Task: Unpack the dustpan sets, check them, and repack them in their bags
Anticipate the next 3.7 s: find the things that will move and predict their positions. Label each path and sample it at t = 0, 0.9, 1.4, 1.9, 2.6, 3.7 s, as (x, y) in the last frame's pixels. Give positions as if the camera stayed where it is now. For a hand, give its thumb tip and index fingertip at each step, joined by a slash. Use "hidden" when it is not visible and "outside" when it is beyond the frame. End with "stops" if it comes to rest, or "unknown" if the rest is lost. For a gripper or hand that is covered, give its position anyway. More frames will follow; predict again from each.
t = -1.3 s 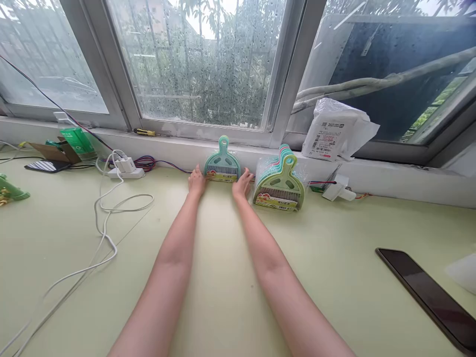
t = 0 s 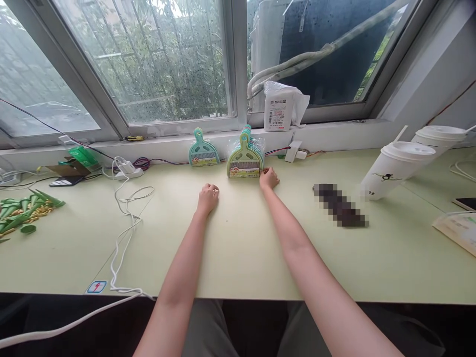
lime green dustpan: (245, 162) (202, 182) (211, 185) (215, 183) (249, 185) (243, 206)
lime green brush with gray bristles: (245, 163) (202, 182) (211, 184) (215, 183) (249, 186) (243, 205)
colorful label card: (244, 173) (211, 188) (219, 193) (223, 191) (264, 196) (261, 210)
clear plastic bag: (245, 159) (198, 181) (208, 183) (211, 183) (249, 188) (245, 213)
left hand: (216, 191)/(219, 190) (195, 185)/(193, 182) (204, 184)/(203, 182) (204, 181)/(207, 179) (237, 194)/(243, 193) (229, 192)/(226, 192)
right hand: (263, 170)/(263, 170) (248, 179)/(240, 178) (251, 172)/(243, 165) (244, 178)/(236, 174) (262, 196)/(270, 191) (256, 209)/(256, 197)

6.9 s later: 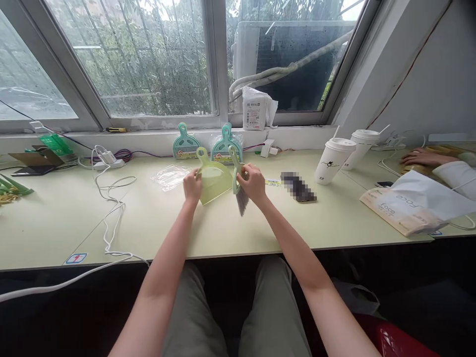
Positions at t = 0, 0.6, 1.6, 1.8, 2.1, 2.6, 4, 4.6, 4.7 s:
lime green dustpan: (214, 180) (218, 192) (249, 204) (248, 204) (247, 203) (237, 183) (223, 175) (226, 175) (227, 176)
lime green brush with gray bristles: (240, 184) (261, 195) (251, 205) (251, 205) (250, 204) (239, 187) (224, 175) (227, 175) (228, 176)
colorful label card: (274, 182) (274, 182) (274, 182) (274, 182) (274, 182) (274, 182) (232, 181) stops
left hand: (203, 175)/(204, 171) (201, 185)/(201, 187) (223, 190)/(232, 183) (226, 192)/(233, 191) (225, 192)/(232, 190) (234, 184)/(232, 178) (224, 184)/(220, 172) (208, 174)/(208, 172) (200, 178)/(198, 172)
right hand: (239, 174)/(240, 177) (254, 189)/(258, 187) (240, 196)/(243, 194) (237, 197)/(240, 195) (238, 197)/(241, 195) (253, 171)/(253, 170) (228, 181)/(231, 166) (236, 181)/(237, 179) (236, 181)/(237, 179)

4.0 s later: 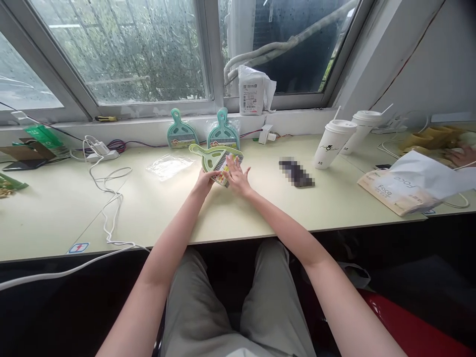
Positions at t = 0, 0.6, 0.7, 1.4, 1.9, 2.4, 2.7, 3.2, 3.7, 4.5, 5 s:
lime green dustpan: (219, 163) (222, 163) (223, 164) (225, 174) (224, 164) (223, 163) (225, 162) (232, 152) stops
lime green brush with gray bristles: (219, 163) (223, 163) (223, 164) (225, 174) (224, 164) (223, 163) (225, 162) (233, 153) stops
colorful label card: (228, 169) (231, 169) (230, 169) (230, 177) (229, 170) (228, 169) (228, 169) (236, 161) stops
clear plastic bag: (169, 167) (169, 167) (169, 167) (179, 168) (194, 151) (195, 147) (205, 144) (220, 144) (217, 145) (223, 144) (223, 144)
left hand: (220, 172)/(216, 160) (203, 162)/(204, 160) (196, 167)/(193, 161) (189, 175)/(189, 175) (202, 165)/(205, 164) (209, 160)/(205, 149) (217, 162)/(217, 150) (223, 161)/(225, 159) (222, 161)/(210, 151) (223, 166)/(224, 168) (222, 169)/(226, 168)
right hand: (223, 169)/(227, 154) (232, 169)/(233, 167) (233, 169)/(234, 167) (235, 176)/(234, 172) (230, 171)/(232, 168) (229, 167)/(232, 165) (226, 167)/(230, 164) (235, 161)/(237, 160) (237, 161)/(239, 158) (241, 161)/(243, 159) (240, 161)/(243, 160)

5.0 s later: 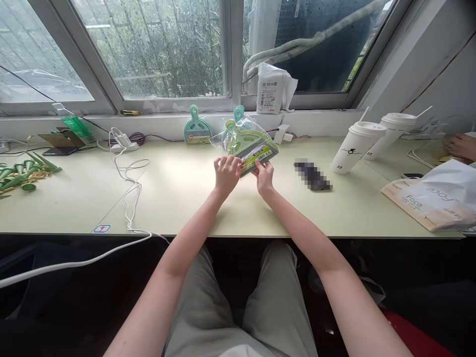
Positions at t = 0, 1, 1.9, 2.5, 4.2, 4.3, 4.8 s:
lime green dustpan: (251, 148) (248, 146) (249, 146) (248, 148) (244, 160) (245, 158) (238, 148)
lime green brush with gray bristles: (251, 149) (250, 146) (249, 147) (248, 149) (244, 161) (245, 159) (238, 152)
colorful label card: (255, 157) (257, 154) (253, 155) (252, 157) (245, 171) (246, 168) (238, 163)
clear plastic bag: (242, 140) (245, 143) (247, 147) (247, 149) (244, 158) (245, 156) (238, 146)
left hand: (236, 166)/(241, 165) (248, 172)/(258, 159) (240, 163)/(237, 157) (241, 163)/(239, 157) (235, 166)/(236, 166) (236, 165)/(237, 162) (224, 160)/(223, 161)

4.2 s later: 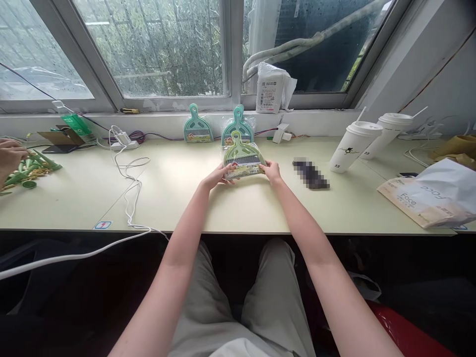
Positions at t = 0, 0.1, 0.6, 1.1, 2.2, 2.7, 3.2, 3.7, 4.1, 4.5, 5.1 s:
lime green dustpan: (242, 159) (244, 157) (237, 147) (194, 143) (195, 127) stops
lime green brush with gray bristles: (243, 160) (244, 158) (238, 151) (195, 146) (195, 129) stops
colorful label card: (244, 170) (244, 166) (237, 161) (195, 153) (196, 138) stops
clear plastic bag: (242, 157) (244, 155) (237, 145) (194, 141) (195, 126) stops
teal dustpan: (239, 124) (239, 124) (239, 124) (239, 124) (239, 124) (239, 124) (220, 100) (194, 130) (190, 128) (190, 129) (184, 128)
teal brush with blue bristles: (239, 126) (239, 126) (239, 126) (239, 126) (239, 126) (239, 126) (231, 138) (193, 147) stops
colorful label card: hidden hidden hidden (236, 144) (236, 144) (236, 144) (233, 149) (194, 156) stops
clear plastic bag: (239, 123) (239, 123) (239, 123) (239, 123) (239, 123) (239, 123) (232, 133) (190, 145) stops
stack of bagged teal dustpan sets: hidden hidden hidden hidden hidden hidden (238, 117) (235, 132) stops
left hand: (234, 164)/(235, 164) (235, 163)/(236, 160) (224, 158)/(222, 159) (184, 151)/(183, 152) (185, 140)/(174, 131) (192, 145)/(193, 140) (216, 146)/(213, 144) (186, 150)/(182, 152) stops

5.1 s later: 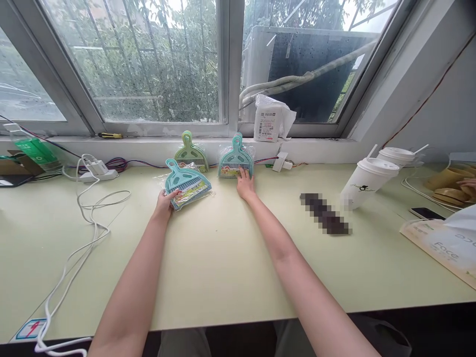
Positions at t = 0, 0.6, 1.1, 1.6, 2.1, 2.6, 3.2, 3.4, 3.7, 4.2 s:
teal dustpan: (187, 184) (187, 185) (221, 186) (235, 189) (239, 196) (247, 197) (221, 200) (230, 204) (238, 211) (223, 208)
teal brush with blue bristles: (187, 185) (188, 186) (221, 188) (236, 191) (240, 197) (248, 198) (223, 203) (231, 207) (240, 216) (266, 215)
colorful label card: (190, 193) (191, 194) (223, 203) (248, 208) (262, 214) (269, 212) (277, 204) (325, 211) stops
clear plastic bag: (185, 183) (185, 185) (221, 188) (240, 194) (246, 203) (168, 212) stops
left hand: (181, 189)/(174, 187) (180, 190)/(174, 187) (214, 194)/(210, 191) (230, 200)/(225, 195) (222, 197)/(215, 199) (178, 197)/(176, 197) (207, 190)/(210, 195) (215, 193)/(218, 197) (233, 199)/(236, 194) (206, 203)/(209, 205)
right hand: (241, 182)/(237, 174) (243, 185)/(233, 174) (232, 200)/(226, 197) (249, 197)/(248, 203) (251, 199)/(255, 192) (260, 200)/(264, 195) (266, 199)/(262, 198) (276, 195)/(267, 195) (246, 200)/(244, 200) (272, 199)/(268, 201)

